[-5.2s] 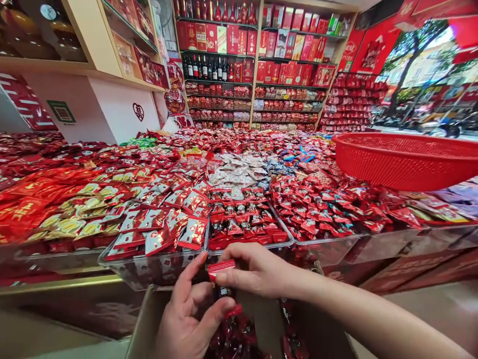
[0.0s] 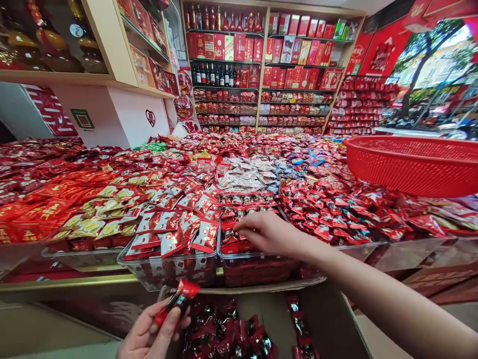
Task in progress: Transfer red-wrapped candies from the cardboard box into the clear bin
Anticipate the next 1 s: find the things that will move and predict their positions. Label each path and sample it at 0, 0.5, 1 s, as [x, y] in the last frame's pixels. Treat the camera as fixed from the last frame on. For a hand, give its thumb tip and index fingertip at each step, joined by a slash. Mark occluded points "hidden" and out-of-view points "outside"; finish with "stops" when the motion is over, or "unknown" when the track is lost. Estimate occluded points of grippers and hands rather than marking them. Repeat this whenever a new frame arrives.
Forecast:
right hand: [241, 231]/[234, 234] [242, 300]/[241, 303] [256, 325]/[250, 300]

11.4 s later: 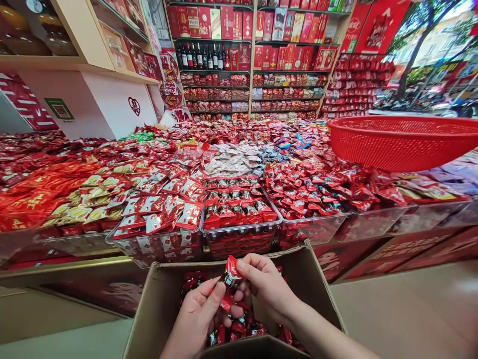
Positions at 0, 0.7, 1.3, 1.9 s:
red and black wrapped candy: [231, 276] [216, 220] [211, 221] [211, 221]
red and black wrapped candy: [226, 304] [210, 288] [209, 302] [195, 234]
left hand: [230, 285]/[238, 279] [203, 279]/[210, 274] [208, 292]/[212, 291] [199, 237]/[202, 225]
right hand: [237, 266]/[239, 277] [222, 217]/[223, 222] [212, 220]/[212, 221] [212, 221]/[210, 221]

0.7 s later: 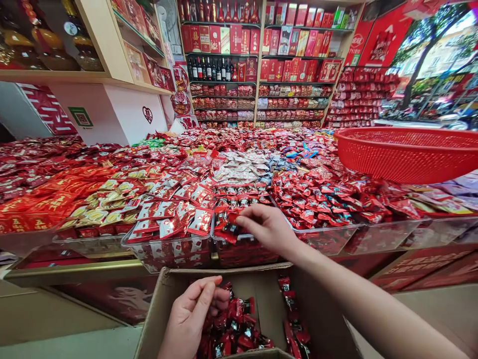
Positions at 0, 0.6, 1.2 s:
red and black wrapped candy: [223, 294] [220, 308] [208, 239]
left hand: [216, 284]/[221, 280] [220, 298]/[223, 297] [213, 242]/[215, 230]
right hand: [236, 223]/[236, 228] [224, 225]/[224, 227] [223, 227]/[222, 226]

